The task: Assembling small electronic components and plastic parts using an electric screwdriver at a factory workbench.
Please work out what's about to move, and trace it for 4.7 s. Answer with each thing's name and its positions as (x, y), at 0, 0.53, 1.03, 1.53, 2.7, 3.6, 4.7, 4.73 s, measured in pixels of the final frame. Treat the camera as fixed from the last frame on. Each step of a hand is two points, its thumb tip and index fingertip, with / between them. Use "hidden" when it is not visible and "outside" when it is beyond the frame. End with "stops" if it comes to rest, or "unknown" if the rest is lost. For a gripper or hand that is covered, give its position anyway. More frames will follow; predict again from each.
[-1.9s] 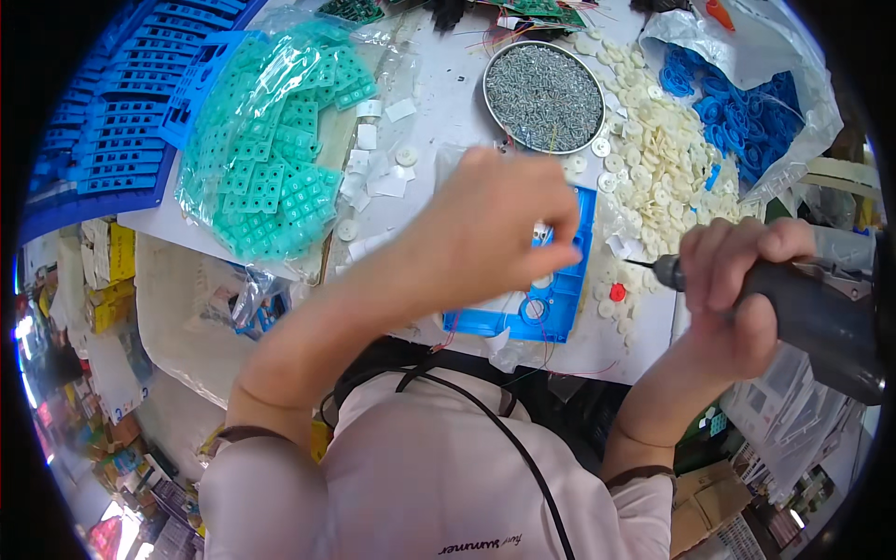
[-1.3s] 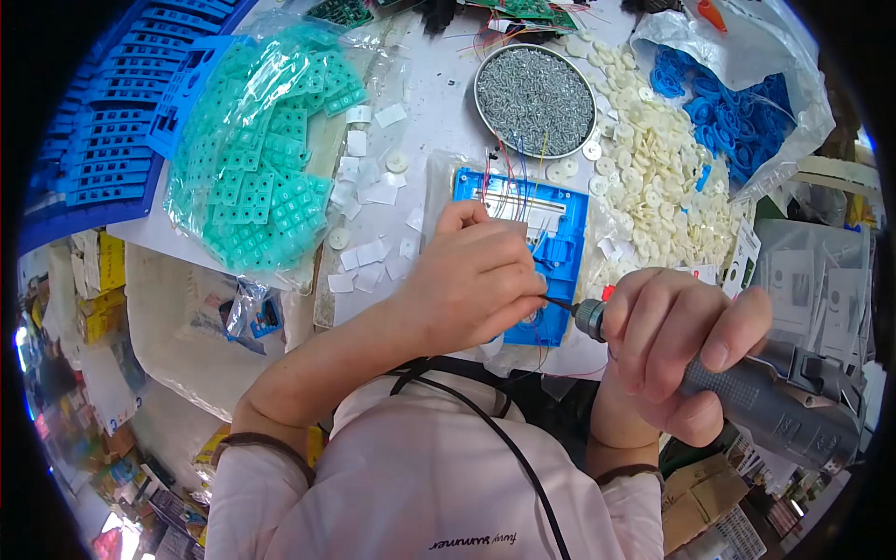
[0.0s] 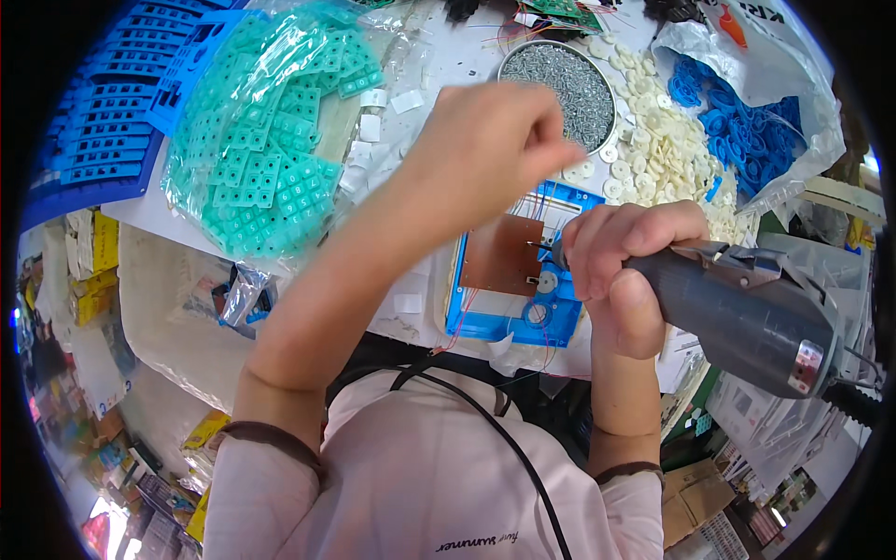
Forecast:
grey electric screwdriver: (700, 298) (689, 306) (709, 382) (715, 341) (681, 404) (666, 292) (802, 287) (802, 287)
small circuit board with thin red wires: hidden hidden hidden (426, 355) hidden hidden (519, 307) (530, 314)
left hand: (566, 160)/(542, 148) (491, 307)/(489, 297) (513, 301)/(516, 288) (551, 86)/(538, 80) (483, 296)/(486, 289) (473, 311)/(467, 294) (472, 301)/(490, 296) (476, 298)/(493, 293)
right hand: (600, 284)/(640, 241) (558, 266)/(600, 247) (644, 443)/(674, 349) (638, 362)/(667, 286) (599, 453)/(625, 371) (491, 276)/(539, 232) (559, 292)/(558, 272) (541, 294)/(540, 270)

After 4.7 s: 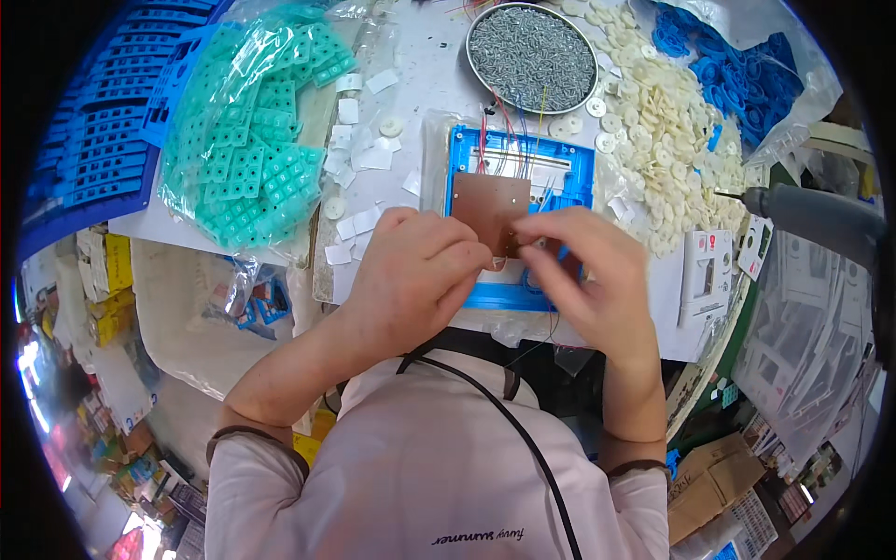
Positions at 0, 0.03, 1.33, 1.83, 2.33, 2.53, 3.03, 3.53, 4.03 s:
small circuit board with thin red wires: (497, 262) (500, 262) (478, 243) (482, 246) (484, 246) (484, 246) (492, 259) (489, 258) (478, 285)
left hand: (467, 271)/(483, 263) (471, 268)/(485, 260) (469, 247)/(483, 234) (472, 257)/(474, 248) (474, 256)/(475, 250) (471, 256)/(474, 248) (484, 261)/(494, 253) (485, 255)/(483, 250) (500, 261)/(496, 253)
right hand: (554, 251)/(549, 228) (535, 255)/(530, 228) (513, 237)/(513, 233) (513, 236)/(512, 232) (511, 236)/(511, 232) (510, 237)/(511, 233) (513, 269)/(514, 250) (513, 270)/(517, 258) (507, 286)/(499, 273)

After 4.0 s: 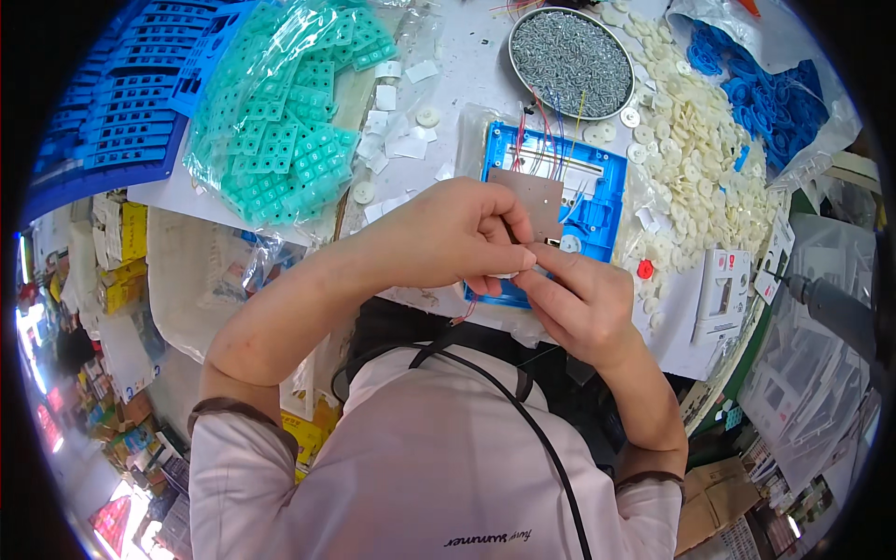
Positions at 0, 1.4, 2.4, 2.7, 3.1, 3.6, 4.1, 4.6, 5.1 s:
small circuit board with thin red wires: (511, 276) hidden (507, 265) (498, 266) (492, 257) (516, 243) (520, 272) (499, 262) (496, 261)
left hand: (526, 259)/(521, 251) (498, 266)/(496, 256) (489, 267)/(480, 259) (443, 278)/(437, 269) (451, 240)/(448, 247) (515, 254)/(516, 254) (490, 283)/(511, 270) (466, 299)/(482, 261) (467, 296)/(482, 260)
right hand: (530, 285)/(524, 271) (524, 308)/(513, 288) (530, 310)/(518, 277) (529, 315)/(515, 263) (514, 314)/(496, 256) (520, 319)/(505, 262) (563, 284)/(571, 264) (555, 317)/(562, 298) (583, 326)/(587, 323)

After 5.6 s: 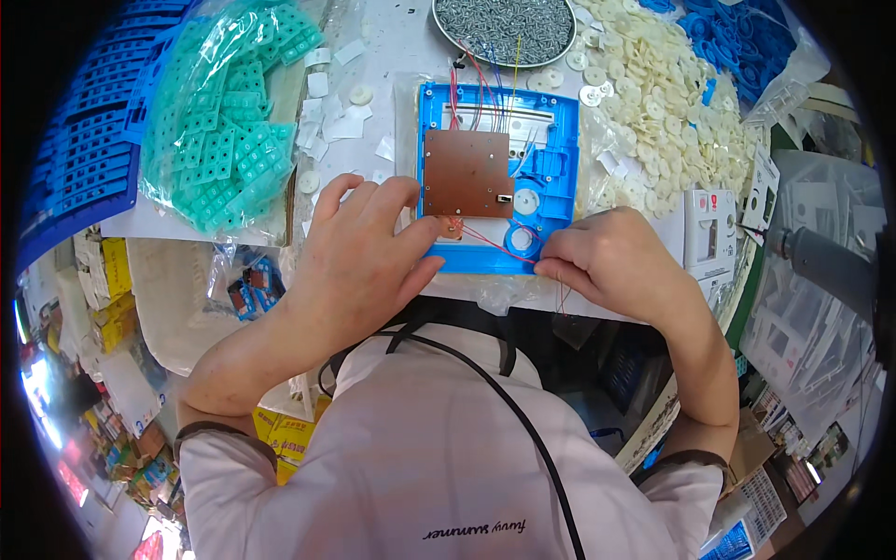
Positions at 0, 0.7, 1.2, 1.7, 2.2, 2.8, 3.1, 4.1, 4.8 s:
bunch of thin coloured wires: (477, 99) (477, 99) (477, 99) (477, 99) (481, 114) (495, 143) (496, 146) (494, 145) (475, 146)
left hand: (427, 262)/(436, 227) (459, 293)/(489, 267) (496, 307)/(531, 281) (506, 301)/(538, 276) (467, 205)/(487, 174) (461, 203)/(502, 172) (456, 205)/(498, 169) (459, 204)/(497, 168) (466, 184)/(456, 172)
right hand: (542, 272)/(560, 263) (557, 284)/(555, 263) (554, 269)/(552, 268) (548, 195)/(563, 199) (508, 136)/(517, 133) (556, 182)/(542, 151) (552, 174)/(538, 151) (557, 171)/(545, 157) (487, 96)/(504, 88)

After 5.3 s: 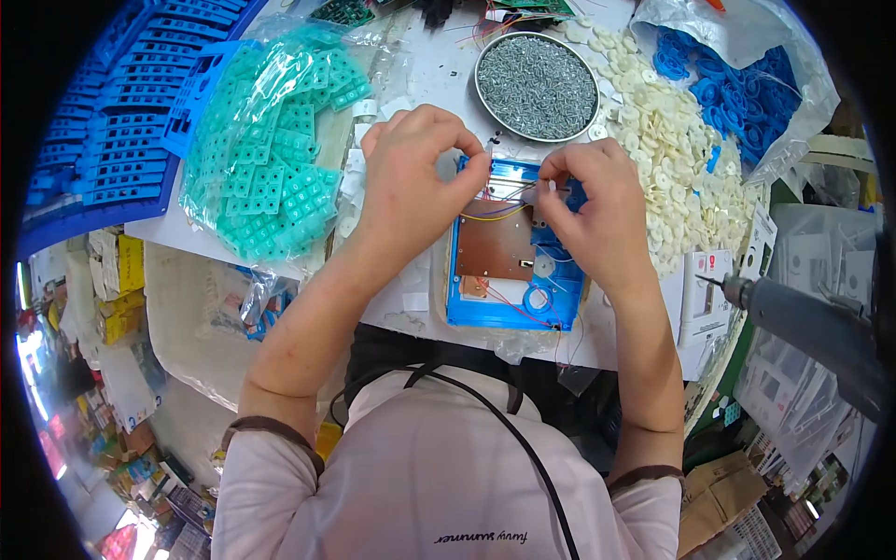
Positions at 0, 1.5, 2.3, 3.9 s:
left hand: (482, 165)/(474, 160) (521, 236)/(526, 230) (525, 201)/(533, 198) (516, 206)/(520, 198)
right hand: (544, 190)/(552, 184) (547, 271)/(543, 247) (572, 251)/(569, 236) (552, 252)/(548, 229)

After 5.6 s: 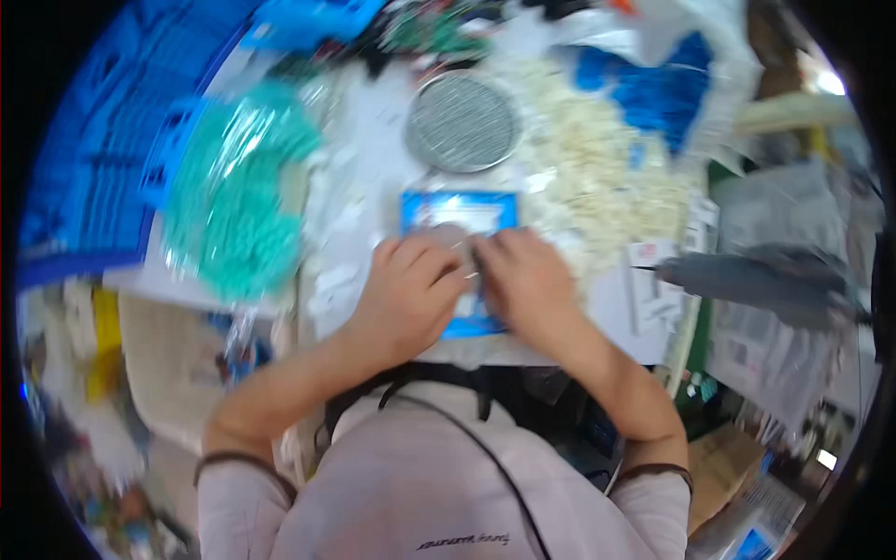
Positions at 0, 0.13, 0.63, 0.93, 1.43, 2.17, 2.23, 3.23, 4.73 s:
left hand: (447, 299)/(462, 278) (435, 302)/(447, 277) (463, 317)/(481, 294) (522, 403)/(550, 389) (453, 429)/(469, 427) unknown
right hand: (488, 278)/(482, 253) (471, 277)/(461, 256) (652, 451)/(676, 417) (645, 498)/(672, 471) (573, 432)/(577, 396) (546, 459)/(539, 427) (541, 463)/(531, 432) (512, 330)/(497, 298) outside/(500, 553)

